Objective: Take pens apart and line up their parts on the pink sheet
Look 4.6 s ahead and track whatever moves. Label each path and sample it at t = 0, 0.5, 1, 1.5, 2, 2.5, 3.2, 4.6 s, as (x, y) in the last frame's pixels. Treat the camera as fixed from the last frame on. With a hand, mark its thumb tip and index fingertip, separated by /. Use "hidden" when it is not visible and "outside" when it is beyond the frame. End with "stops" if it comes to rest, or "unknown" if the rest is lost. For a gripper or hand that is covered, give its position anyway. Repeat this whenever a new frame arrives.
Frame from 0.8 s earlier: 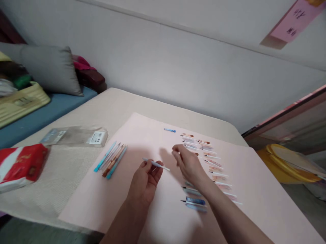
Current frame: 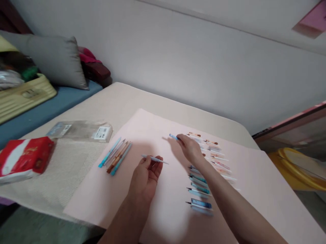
pale blue pen front section: (151, 158) (156, 162) (162, 168) (167, 170) (166, 169) (168, 168) (163, 169) (165, 169)
thin white pen refill: (164, 162) (169, 167) hidden hidden hidden hidden hidden hidden
blue pen barrel: (175, 138) (183, 173) (192, 184) (195, 189) (193, 189) (193, 190) (187, 192) (189, 193)
left hand: (151, 157)/(151, 157) (155, 160)/(154, 160) (163, 166)/(163, 167) (168, 169)/(168, 169) (167, 169)/(168, 169) (170, 168)/(170, 168) (166, 166)/(163, 165) (171, 167)/(166, 167)
right hand: (180, 139)/(177, 139) (189, 176)/(184, 174) (195, 185)/(188, 182) (195, 189)/(188, 185) (192, 188)/(186, 185) (193, 185)/(186, 184) (186, 187)/(181, 187) (189, 188)/(181, 188)

